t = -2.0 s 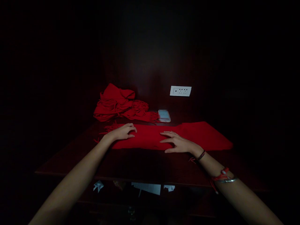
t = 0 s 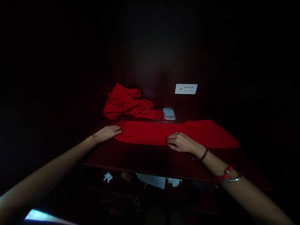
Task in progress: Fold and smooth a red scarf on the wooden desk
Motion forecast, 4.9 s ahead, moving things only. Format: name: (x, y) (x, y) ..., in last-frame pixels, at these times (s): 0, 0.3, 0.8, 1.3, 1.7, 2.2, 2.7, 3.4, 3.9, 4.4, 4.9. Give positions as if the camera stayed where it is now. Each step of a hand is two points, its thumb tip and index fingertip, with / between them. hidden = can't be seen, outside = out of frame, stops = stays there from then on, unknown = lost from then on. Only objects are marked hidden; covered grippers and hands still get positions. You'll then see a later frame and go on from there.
left hand: (115, 130)/(122, 131) (113, 131)/(122, 131) (147, 128)/(146, 124) (153, 132)/(150, 125) (140, 127)/(138, 122) (125, 143)/(134, 139) (132, 131)/(135, 131) (132, 123)/(133, 123) (133, 122)/(133, 122) (141, 131)/(143, 128) (146, 135)/(148, 129)
right hand: (169, 145)/(169, 146) (169, 146)/(168, 148) (168, 133)/(166, 131) (161, 132)/(164, 126) (157, 131)/(159, 125) (156, 133)/(157, 125) (154, 141)/(149, 135) (157, 132)/(153, 127) (157, 133)/(154, 124) (157, 133)/(156, 132) (157, 132)/(159, 132)

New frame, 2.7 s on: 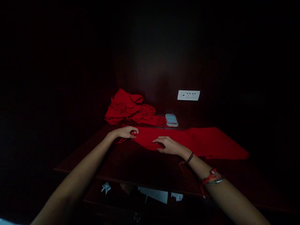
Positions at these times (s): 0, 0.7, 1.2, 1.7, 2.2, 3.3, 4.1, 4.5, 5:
left hand: (134, 138)/(136, 137) (134, 129)/(134, 129) (135, 129)/(135, 128) (144, 138)/(146, 135) (148, 142)/(150, 136) (147, 138)/(147, 139) (146, 138)/(146, 139) (146, 140)/(146, 141) (124, 142)/(125, 140)
right hand: (157, 150)/(151, 143) (160, 139)/(156, 134) (160, 141)/(156, 131) (160, 141)/(159, 140) (160, 140)/(161, 139) (167, 139)/(171, 142) (175, 140)/(177, 143) (161, 145)/(160, 140) (159, 143)/(158, 144)

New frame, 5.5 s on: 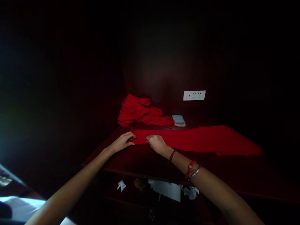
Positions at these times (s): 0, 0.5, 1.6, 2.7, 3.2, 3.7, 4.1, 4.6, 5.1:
left hand: (135, 143)/(136, 139) (133, 137)/(133, 137) (135, 149)/(135, 146) (131, 157)/(138, 151) (131, 157)/(138, 151) unknown

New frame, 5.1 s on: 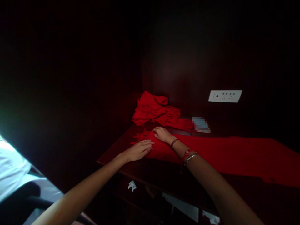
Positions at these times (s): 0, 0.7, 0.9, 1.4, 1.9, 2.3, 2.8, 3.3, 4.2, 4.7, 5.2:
red fringed scarf: (208, 151) (209, 152) (210, 153) (210, 153) (207, 153) (199, 152) (196, 151) (199, 152) (203, 152) (203, 149) (204, 149)
left hand: (151, 149)/(153, 152) (145, 153)/(156, 145) (147, 153)/(156, 145) (159, 158)/(160, 141) (160, 157)/(161, 141) (175, 147)/(171, 137) (171, 147)/(167, 136) (183, 144)/(180, 135) (166, 157)/(180, 156) (169, 146)/(168, 147) (177, 156)/(176, 151)
right hand: (155, 134)/(153, 133) (163, 148)/(162, 139) (165, 151)/(163, 139) (169, 153)/(167, 140) (186, 153)/(183, 141) unknown

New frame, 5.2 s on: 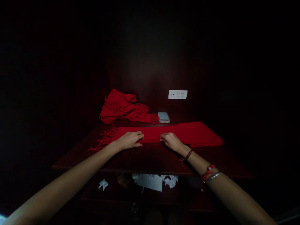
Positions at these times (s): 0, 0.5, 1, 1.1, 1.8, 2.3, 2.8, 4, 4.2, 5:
red fringed scarf: (161, 134) (160, 134) (160, 135) (159, 136) (159, 136) (174, 126) (195, 136) (171, 110) (152, 115) (140, 136)
left hand: (141, 143)/(141, 140) (141, 143)/(140, 144) (143, 141)/(141, 142) (144, 135)/(142, 138) (146, 127)/(145, 127) (170, 106)/(171, 104) (200, 122)/(201, 120) (167, 104)/(169, 98) (143, 114)/(146, 108) (131, 133)/(124, 121)
right hand: (161, 140)/(161, 141) (157, 142)/(156, 141) (157, 144)/(156, 145) (156, 146)/(155, 146) (152, 145)/(150, 142) (195, 121)/(190, 119) (222, 134)/(217, 135) (188, 109)/(185, 103) (165, 124)/(163, 119) (147, 132)/(148, 133)

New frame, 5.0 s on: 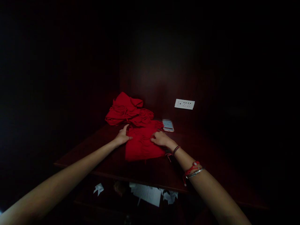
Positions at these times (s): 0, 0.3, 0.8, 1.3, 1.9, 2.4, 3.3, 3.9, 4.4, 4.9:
red fringed scarf: (143, 142) (140, 146) (139, 146) (142, 144) (143, 138) (147, 142) (142, 142) (139, 141) (137, 141) (135, 142)
left hand: (134, 138)/(129, 125) (134, 134)/(130, 128) (133, 136)/(128, 127) (133, 135)/(129, 128) (128, 134)/(127, 127) (106, 130)/(107, 121) (159, 142)/(158, 136) stops
right hand: (150, 140)/(152, 141) (140, 139)/(148, 140) (146, 133)/(147, 133) (160, 136)/(160, 133) (169, 126)/(165, 120) (198, 141)/(193, 136) (183, 143)/(183, 138) (181, 143)/(179, 137) (211, 148)/(208, 147) (197, 148)/(197, 148)

